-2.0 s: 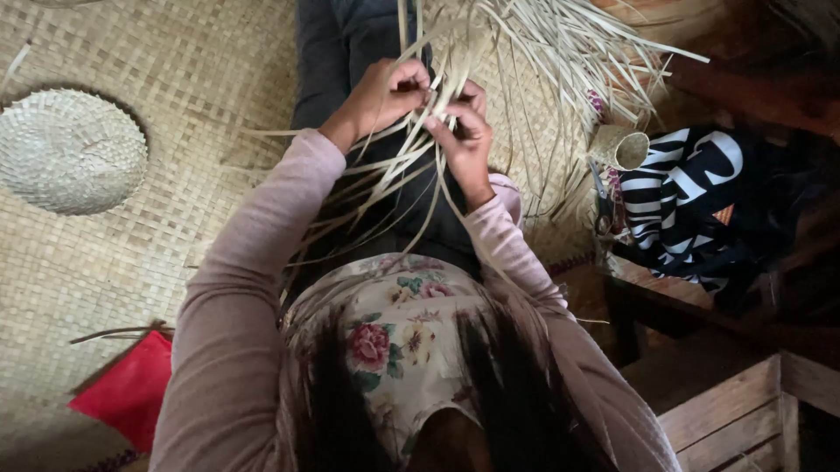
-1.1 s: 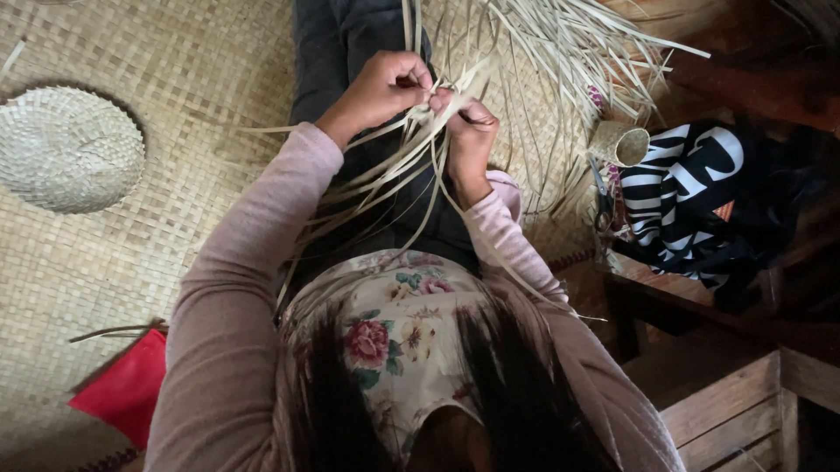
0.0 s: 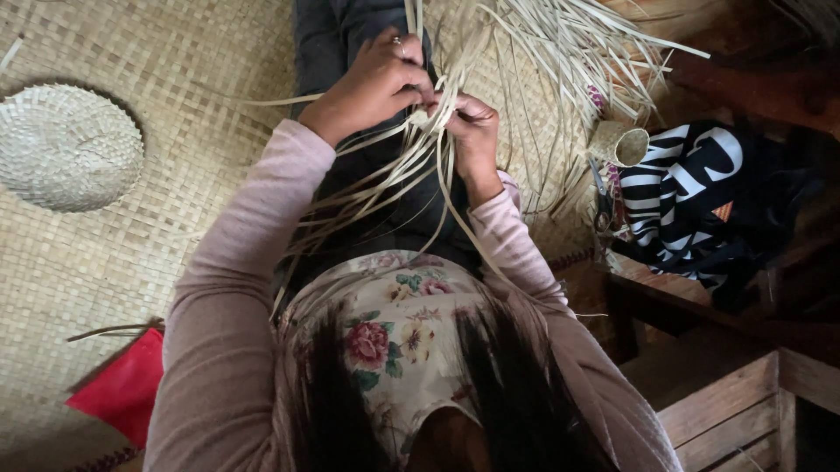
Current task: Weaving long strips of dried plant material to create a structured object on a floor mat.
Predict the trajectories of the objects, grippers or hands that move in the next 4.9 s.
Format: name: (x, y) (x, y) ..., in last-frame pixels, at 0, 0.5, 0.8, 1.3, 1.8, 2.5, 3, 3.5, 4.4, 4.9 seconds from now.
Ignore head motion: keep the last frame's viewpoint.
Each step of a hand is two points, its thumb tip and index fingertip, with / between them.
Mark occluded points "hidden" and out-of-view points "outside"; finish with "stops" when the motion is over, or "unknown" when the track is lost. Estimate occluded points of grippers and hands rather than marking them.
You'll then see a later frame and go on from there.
partly woven bundle of dried strips: (427, 115) (442, 122) (442, 125) (444, 124) (441, 115) (431, 114) (436, 121) (449, 120) (436, 105) (443, 108)
left hand: (423, 98)/(424, 99) (432, 123)/(452, 104) (428, 130)/(427, 124) (416, 128)/(438, 123) (273, 213)/(290, 215) (451, 136)/(421, 97) (433, 153)/(418, 99) (430, 127)/(436, 104) (457, 158)/(404, 68) (282, 207)/(299, 155)
right hand: (435, 115)/(437, 97) (435, 113)/(440, 100) (427, 116)/(432, 96) (430, 113)/(429, 98) (432, 111)/(438, 110) (442, 105)/(426, 105) (469, 51)/(484, 56) (480, 119)/(479, 127) (432, 124)/(453, 124) (408, 114)/(455, 100)

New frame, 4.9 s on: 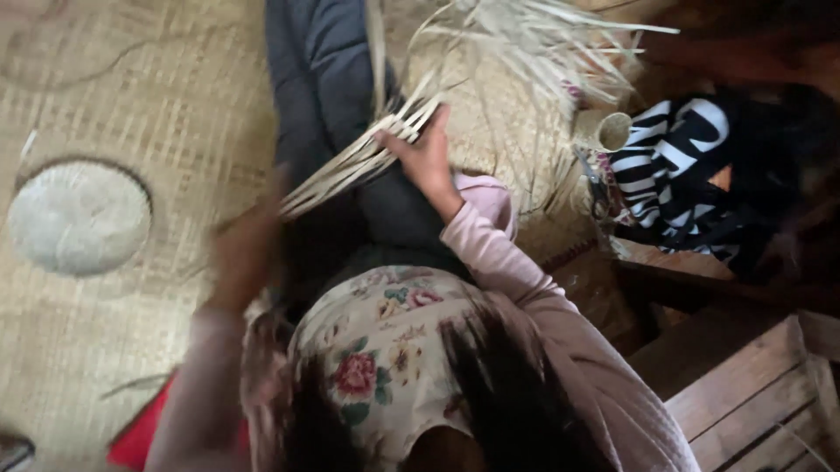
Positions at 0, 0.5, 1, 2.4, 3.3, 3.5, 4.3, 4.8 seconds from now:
partly woven bundle of dried strips: (403, 126) (386, 116) (388, 167) (449, 98) (418, 109) (410, 115) (353, 128) (353, 128)
left hand: (277, 243)/(284, 192) (394, 203)/(312, 88) (372, 195)/(361, 149) (392, 274)/(402, 252) (475, 127)/(490, 91) (475, 125)/(491, 91) (493, 136)/(520, 108) (490, 142)/(515, 110)
right hand: (376, 136)/(421, 114) (434, 75)/(410, 100) (353, 34)/(350, 11) (547, 75)/(558, 49) (648, 16)/outside (663, 59)/(659, 47) (651, 49)/(652, 28) (665, 53)/(660, 61)

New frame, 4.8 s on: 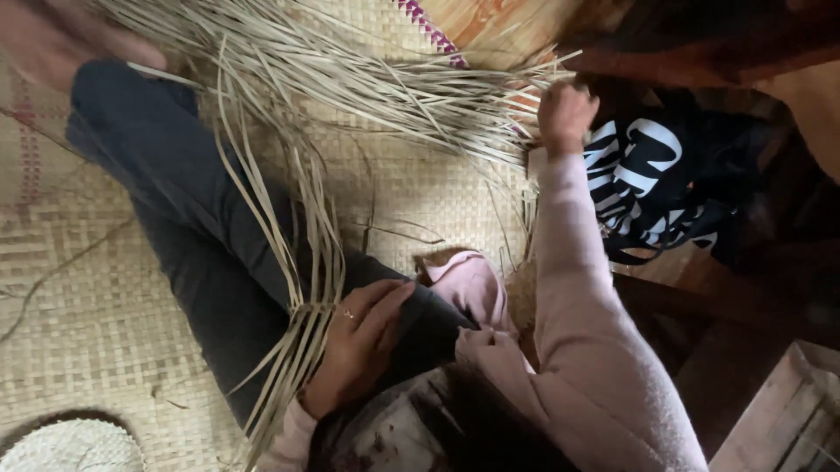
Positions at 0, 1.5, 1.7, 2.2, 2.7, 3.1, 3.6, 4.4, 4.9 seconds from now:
pair of long pale plant strips: (528, 94) (336, 309) (348, 269) (229, 347) (210, 366) (198, 369) (200, 364) (201, 323) (371, 318)
left hand: (402, 312)/(409, 284) (185, 397)/(184, 363) (371, 430)/(329, 395) (82, 341)/(134, 305) (38, 368)/(72, 292) (5, 386)/(25, 325) outside/(5, 340) outside/(22, 320) (386, 380)/(371, 364)
right hand: (552, 94)/(552, 101) (391, 351)/(385, 358) (385, 324)/(378, 336) (377, 369)/(370, 370) (388, 387)/(388, 392) (400, 363)/(388, 366) (408, 350)/(403, 349) (409, 283)/(409, 281) (381, 335)/(382, 327)

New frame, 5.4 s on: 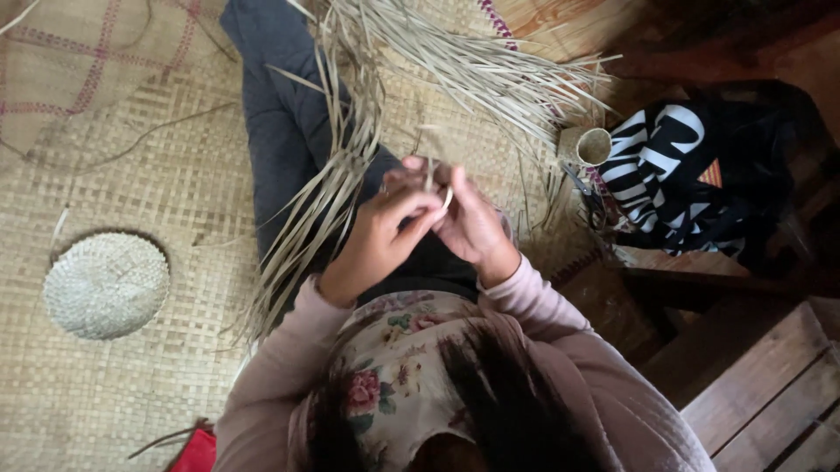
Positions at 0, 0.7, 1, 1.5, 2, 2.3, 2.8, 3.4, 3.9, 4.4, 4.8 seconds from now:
pair of long pale plant strips: (440, 184) (424, 137) (425, 183) (439, 185) (420, 206) (412, 212) (434, 178) (448, 152) (404, 197) (470, 161) (432, 186)
left hand: (441, 212)/(441, 202) (323, 245)/(333, 247) (400, 237)/(405, 240) (271, 297)/(275, 294) (198, 307)/(204, 308) (186, 305)/(192, 308) (226, 246)/(217, 225) (294, 187)/(296, 183) (409, 186)/(408, 187) (438, 177)/(435, 171) (410, 217)/(393, 213)
right hand: (460, 165)/(407, 156) (502, 127)/(451, 127) (417, 185)/(395, 196) (507, 135)/(478, 133) (530, 147)/(526, 149) (552, 148)/(552, 148) (598, 140)/(591, 136) (619, 122)/(611, 130) (418, 179)/(407, 166) (435, 200)/(395, 190) (415, 213)/(396, 186)

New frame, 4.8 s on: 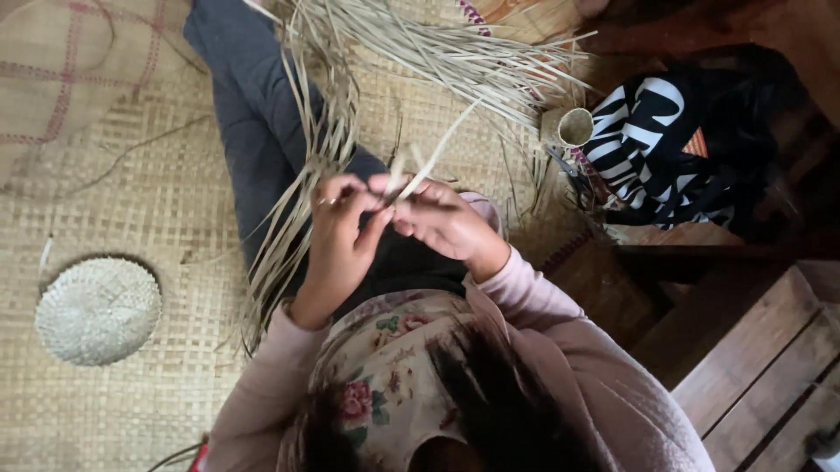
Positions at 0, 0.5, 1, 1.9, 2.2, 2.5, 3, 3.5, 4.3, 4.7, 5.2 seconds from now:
partly woven bundle of dried strips: (323, 163) (323, 163) (323, 163) (338, 150) (338, 149) (339, 157) (335, 155) (330, 158) (359, 169) (341, 156) (298, 114)
pair of long pale plant strips: (413, 180) (408, 177) (409, 183) (340, 131) (346, 138) (345, 162) (335, 159) (329, 158) (361, 168) (377, 139) (321, 69)
left hand: (394, 213)/(377, 212) (273, 291)/(270, 286) (258, 318)/(263, 308) (321, 136)/(326, 132) (329, 135)/(326, 130) (332, 147)/(331, 145) (305, 145)/(304, 136) (308, 156)/(305, 149) (334, 162)/(333, 163) (340, 137)/(337, 134) (257, 93)/(264, 94)
right hand: (399, 208)/(377, 183) (484, 114)/(473, 126) (516, 85)/(499, 91) (337, 133)/(333, 124) (337, 143)/(337, 132) (341, 164)/(344, 163) (342, 167)/(338, 156) (338, 159)/(336, 159) (364, 177)/(368, 145) (298, 241)/(275, 227) (322, 243)/(307, 244)

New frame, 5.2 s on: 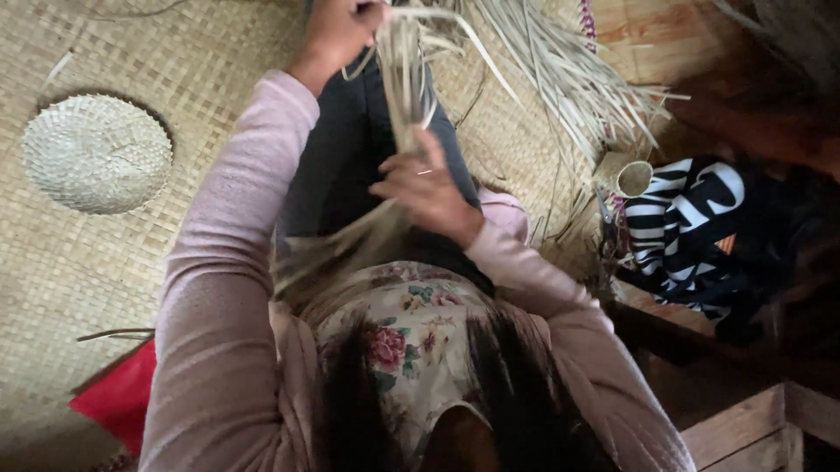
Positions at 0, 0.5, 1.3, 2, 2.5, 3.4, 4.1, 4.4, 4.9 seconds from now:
partly woven bundle of dried strips: (398, 52) (396, 50) (454, 155) (485, 129) (482, 132) (476, 135) stops
pair of long pale plant strips: (453, 21) (459, 68) (472, 155) (504, 129) (489, 131) (484, 135) hidden hidden hidden
left hand: (381, 12)/(385, 17) (369, 32)/(360, 21) (456, 161)/(454, 160) (479, 128)/(468, 132) (474, 134)/(474, 133) (478, 134)/(466, 136) (473, 137)/(469, 135) (477, 141)/(467, 141) (483, 146)/(484, 140)
right hand: (388, 190)/(376, 185) (575, 173)/(565, 184) (582, 145)/(576, 146) (534, 139)/(532, 133) (493, 133)/(494, 118) (481, 148)/(484, 125) (479, 148)/(475, 143) (483, 159)/(473, 150) (491, 122)/(491, 102)

